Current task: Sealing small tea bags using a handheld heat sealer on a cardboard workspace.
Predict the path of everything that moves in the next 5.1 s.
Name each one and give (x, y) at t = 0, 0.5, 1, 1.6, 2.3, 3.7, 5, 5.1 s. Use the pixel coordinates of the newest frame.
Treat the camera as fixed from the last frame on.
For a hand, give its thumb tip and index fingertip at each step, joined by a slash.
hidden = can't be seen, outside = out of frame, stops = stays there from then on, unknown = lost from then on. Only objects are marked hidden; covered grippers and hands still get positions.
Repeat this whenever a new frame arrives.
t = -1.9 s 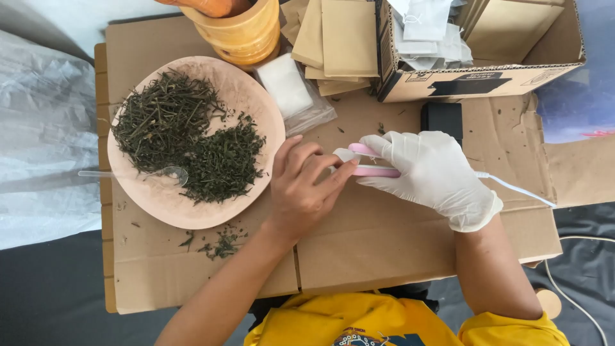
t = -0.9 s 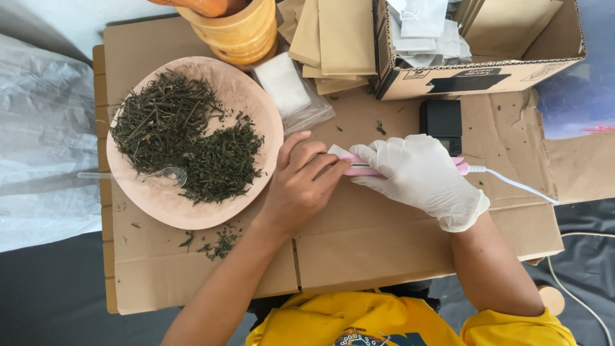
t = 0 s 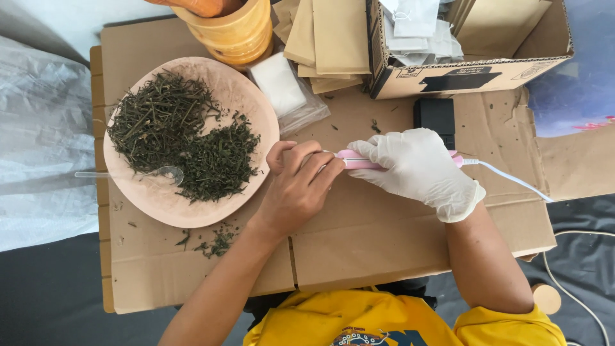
pink handheld heat sealer: (366, 161) (390, 140) (376, 170) (367, 170) (367, 169) (376, 158) (372, 168) (372, 168)
small white tea bag: (329, 154) (336, 159) (322, 170) (321, 168) hidden (339, 161) hidden hidden
left hand: (333, 170)/(343, 164) (328, 163)/(331, 157) (347, 172)/(348, 168) (342, 168)/(345, 168) (345, 172)/(346, 163) (330, 167)/(333, 165) (346, 167)/(346, 162) (347, 168)/(347, 163)
right hand: (355, 173)/(358, 151) (368, 148)/(373, 128) (359, 187)/(354, 150) (350, 187)/(351, 159) (353, 183)/(345, 160) (362, 170)/(360, 146) (358, 183)/(356, 157) (359, 183)/(355, 156)

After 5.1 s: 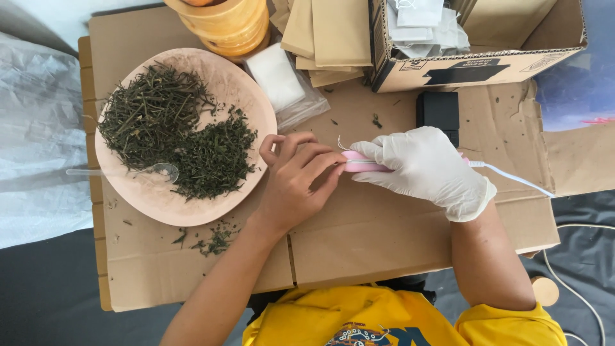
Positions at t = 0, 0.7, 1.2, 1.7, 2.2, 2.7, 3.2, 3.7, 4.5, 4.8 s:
left hand: (346, 165)/(347, 160) (339, 165)/(337, 163) (339, 168)/(337, 165) (341, 166)/(338, 158) (332, 159)/(331, 159) (336, 162)/(337, 160) (341, 165)/(341, 160) (339, 158)/(339, 156) (343, 162)/(341, 161) (346, 164)/(344, 162)

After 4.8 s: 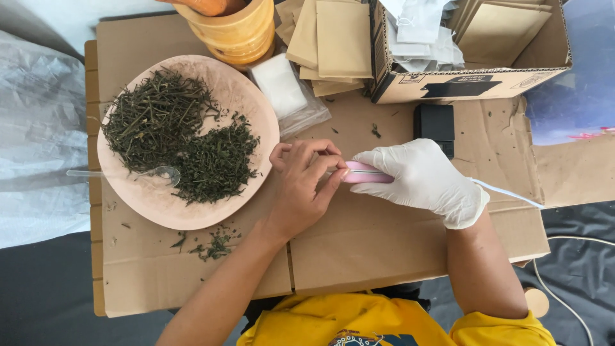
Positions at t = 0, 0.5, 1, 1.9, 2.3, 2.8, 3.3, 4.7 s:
small white tea bag: (327, 175) (320, 172) (325, 179) (321, 178) (311, 168) (322, 181) stops
left hand: (347, 171)/(345, 169) (338, 168)/(337, 167) (347, 174)/(342, 174) (344, 173)/(341, 173) (326, 161)/(324, 159) (345, 173)/(342, 172) (346, 176)/(348, 174) (346, 186)/(348, 185)

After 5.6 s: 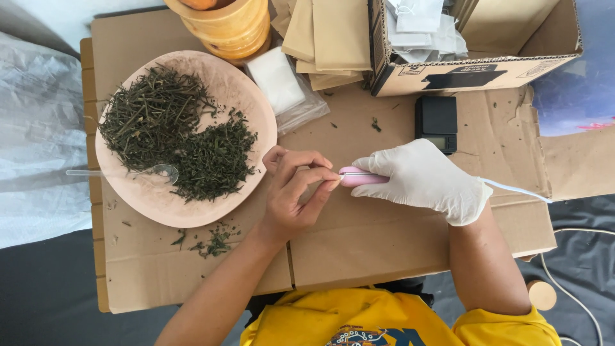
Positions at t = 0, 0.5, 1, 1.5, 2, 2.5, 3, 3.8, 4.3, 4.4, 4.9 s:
pink handheld heat sealer: (368, 178) (378, 158) (378, 166) (373, 174) (362, 166) (360, 161) (359, 161) (364, 164) (366, 158) (366, 165) (367, 164)
small white tea bag: (311, 180) (311, 168) (317, 169) (321, 177) (315, 172) (312, 172) (311, 171) (321, 171) (302, 164) (300, 164) (311, 173)
left hand: (335, 178)/(336, 176) (305, 163)/(308, 164) (331, 159)/(334, 156) (342, 168)/(344, 165) (337, 161)/(337, 157) (338, 159)/(338, 157) (334, 157)/(336, 155) (339, 163)/(341, 160) (322, 152)/(323, 147) (318, 150)/(319, 144) (338, 159)/(339, 155)
right hand: (355, 194)/(350, 170) (362, 173)/(367, 147) (359, 185)/(360, 143) (350, 197)/(348, 159) (344, 182)/(348, 156) (349, 176)/(351, 151) (348, 174)/(352, 150) (349, 178)/(354, 158) (350, 173)/(357, 143) (350, 180)/(355, 145) (346, 178)/(346, 139)

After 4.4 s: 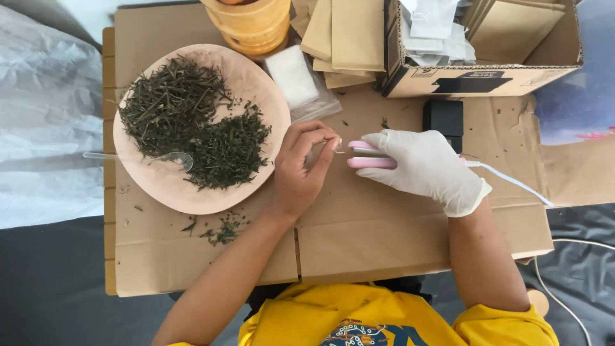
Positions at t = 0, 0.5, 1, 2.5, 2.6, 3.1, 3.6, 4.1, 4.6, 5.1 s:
small white tea bag: (317, 154) (326, 164) (327, 165) (333, 156) (333, 157) (330, 158) stops
left hand: (335, 140)/(336, 135) (352, 151)/(354, 147) (354, 151)/(356, 151) (347, 156)/(347, 151) (347, 157)/(348, 155) (344, 156)/(342, 148) (345, 147)/(349, 138) (344, 146)/(346, 145) stops

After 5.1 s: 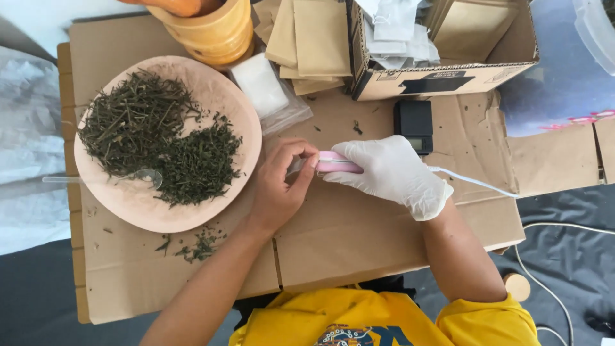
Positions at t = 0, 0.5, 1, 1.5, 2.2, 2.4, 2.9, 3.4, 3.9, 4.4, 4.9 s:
small white tea bag: (297, 165) (301, 174) (297, 181) (288, 174) (296, 171) (298, 172) (298, 177) (295, 172) (291, 179) stops
left hand: (315, 157)/(317, 154) (322, 164)/(323, 162) (319, 168)/(321, 166) (307, 162)/(309, 159) (320, 163)/(320, 159) (324, 162)/(324, 159) (322, 166)/(324, 164) (319, 162)/(318, 159) (324, 168)/(322, 166) (321, 164)/(320, 161) (318, 166)/(316, 161)

